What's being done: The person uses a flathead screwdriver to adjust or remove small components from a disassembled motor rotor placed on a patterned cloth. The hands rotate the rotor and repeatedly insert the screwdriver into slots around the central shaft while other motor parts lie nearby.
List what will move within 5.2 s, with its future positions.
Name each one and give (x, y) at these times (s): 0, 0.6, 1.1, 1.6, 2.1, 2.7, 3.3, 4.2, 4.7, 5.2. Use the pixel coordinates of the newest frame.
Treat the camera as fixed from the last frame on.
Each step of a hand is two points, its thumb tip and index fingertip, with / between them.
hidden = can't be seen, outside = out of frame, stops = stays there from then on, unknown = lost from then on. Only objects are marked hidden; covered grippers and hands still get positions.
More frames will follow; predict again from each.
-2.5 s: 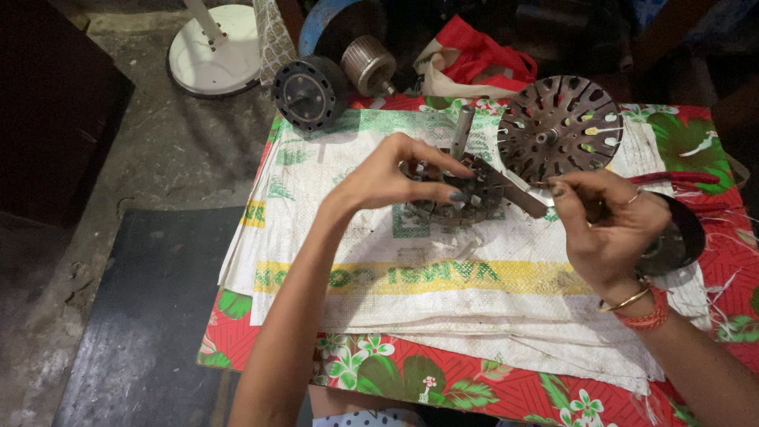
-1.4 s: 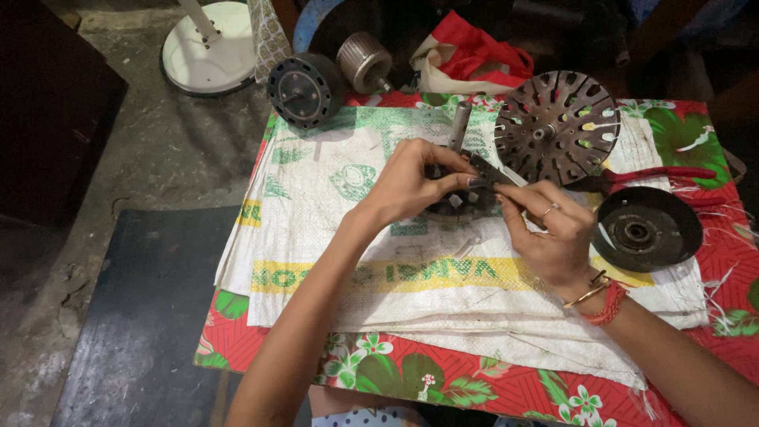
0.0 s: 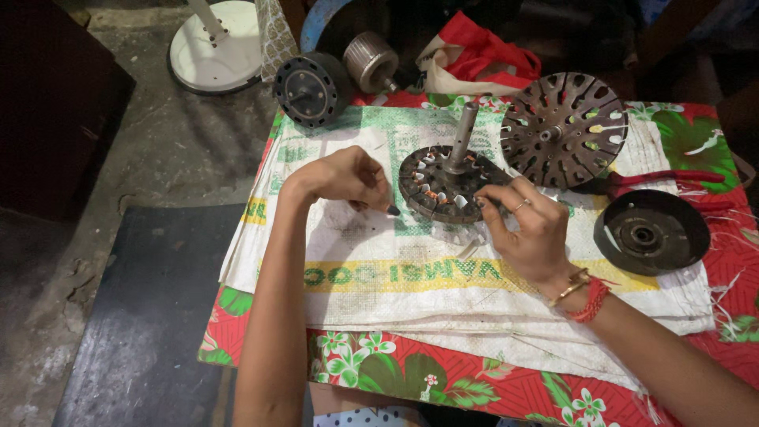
left hand: (383, 207)/(382, 200) (406, 237)/(409, 236) (415, 245)/(434, 229) (404, 255)/(429, 225) (433, 241)/(442, 223) (434, 222)/(433, 228) (436, 223)/(425, 222) stops
right hand: (485, 203)/(484, 193) (490, 205)/(492, 203) (474, 222)/(468, 212) (470, 220)/(464, 207) (470, 217)/(464, 205) (495, 201)/(490, 188) (493, 199)/(494, 189) (496, 220)/(484, 200) (502, 217)/(477, 200) (492, 223)/(498, 182)

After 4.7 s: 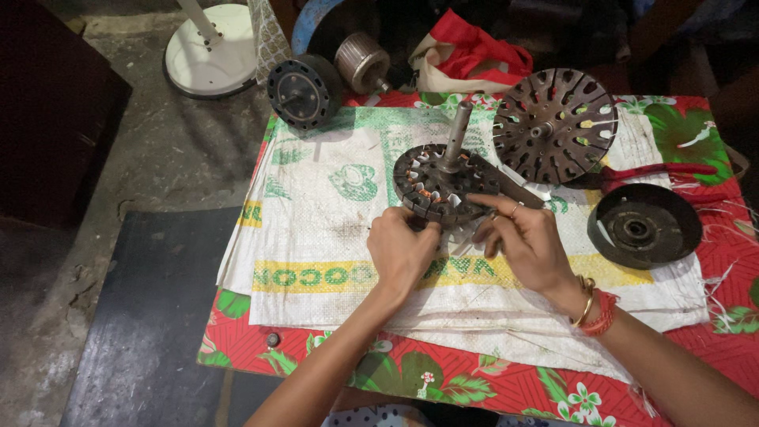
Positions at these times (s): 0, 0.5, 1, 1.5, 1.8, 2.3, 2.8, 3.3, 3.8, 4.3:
left hand: (431, 225)/(420, 225) (429, 225)/(420, 224) (432, 224)/(420, 226) (430, 225)/(421, 226) (432, 224)/(423, 226) (431, 225)/(423, 225) (431, 225)/(421, 224) (431, 224)/(420, 228) (416, 232)/(413, 234) (465, 214)/(444, 109)
right hand: (496, 216)/(471, 200) (486, 222)/(491, 182) (476, 229)/(488, 180) (451, 240)/(438, 190) (476, 223)/(469, 192) (469, 220)/(465, 211) (472, 184)/(474, 177) (491, 198)/(491, 188) (489, 197)/(490, 188) (485, 199)/(486, 192)

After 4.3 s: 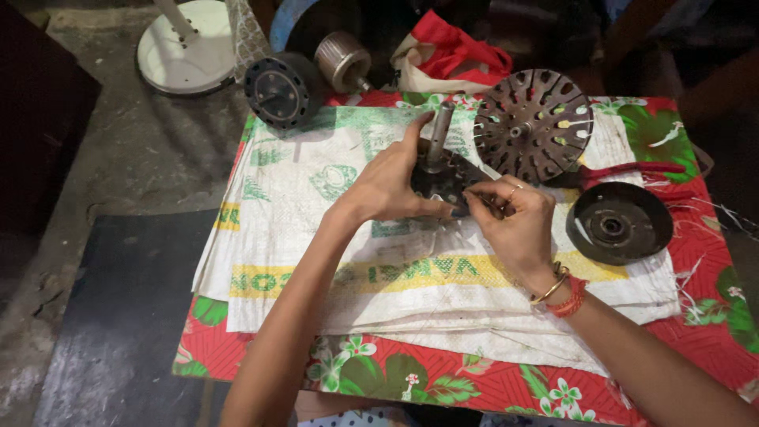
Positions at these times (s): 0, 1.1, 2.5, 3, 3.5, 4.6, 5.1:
left hand: (451, 213)/(429, 107) (435, 192)/(425, 149) (426, 163)/(433, 134) (426, 163)/(433, 142) (425, 163)/(431, 143) (444, 191)/(430, 133) (441, 190)/(427, 127)
right hand: (471, 198)/(472, 190) (458, 229)/(463, 227) (476, 227)/(458, 206) (469, 234)/(465, 224) (465, 228)/(458, 213) (484, 200)/(482, 190) (465, 214)/(466, 204)

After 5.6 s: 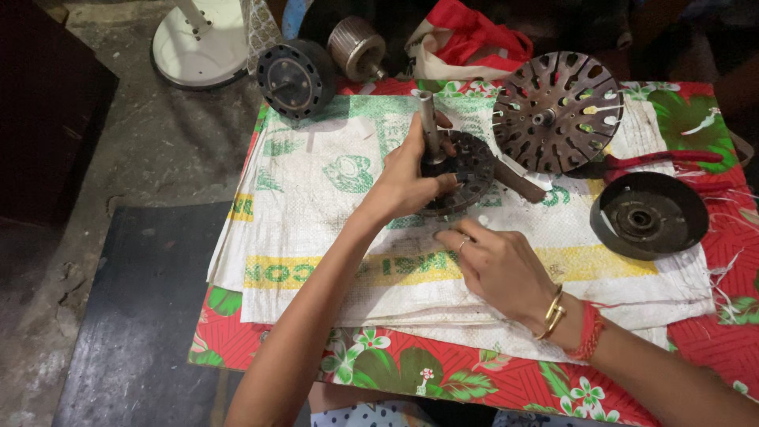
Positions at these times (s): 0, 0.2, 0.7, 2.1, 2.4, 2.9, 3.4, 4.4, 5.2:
left hand: (455, 184)/(441, 123) (469, 196)/(435, 120) (461, 221)/(423, 107) (471, 228)/(423, 107) (467, 219)/(420, 109) (463, 221)/(414, 101) (448, 227)/(417, 108) (461, 189)/(429, 107) (459, 175)/(433, 102)
right hand: (460, 256)/(442, 239) (460, 251)/(438, 236) (475, 245)/(456, 236) (494, 227)/(489, 217) (498, 276)/(486, 266) (487, 277)/(464, 263) (500, 241)/(475, 232) (504, 198)/(499, 182) (505, 190)/(503, 179)

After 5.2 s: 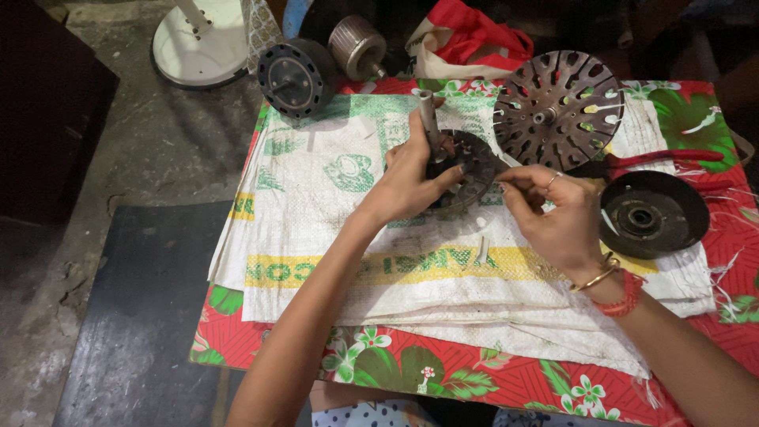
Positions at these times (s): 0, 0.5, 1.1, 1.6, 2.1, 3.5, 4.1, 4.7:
left hand: (460, 173)/(433, 100) (453, 190)/(448, 125) (451, 191)/(453, 137) (446, 171)/(443, 143) (440, 175)/(439, 127) (458, 208)/(438, 116) (454, 201)/(430, 111) (455, 207)/(434, 113)
right hand: (506, 188)/(504, 177) (493, 206)/(494, 194) (480, 225)/(475, 218) (462, 251)/(444, 237) (477, 240)/(453, 230) (505, 218)/(467, 181) (489, 220)/(472, 199) (471, 229)/(474, 217)

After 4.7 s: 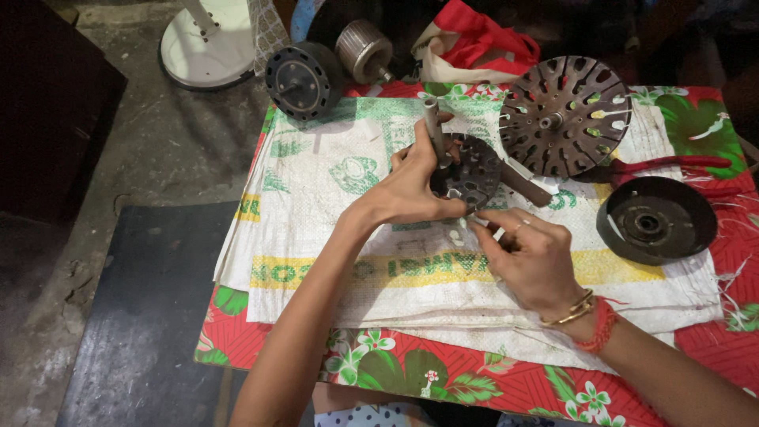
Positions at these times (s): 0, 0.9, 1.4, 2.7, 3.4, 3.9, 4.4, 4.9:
left hand: (459, 209)/(439, 115) (465, 226)/(429, 118) (459, 222)/(445, 116) (458, 191)/(445, 112) (461, 187)/(443, 116) stops
right hand: (476, 231)/(479, 219) (482, 223)/(485, 223) (506, 212)/(502, 186) (498, 231)/(490, 224) (481, 230)/(470, 217) (481, 226)/(461, 219) (489, 249)/(461, 232) (497, 240)/(465, 226)

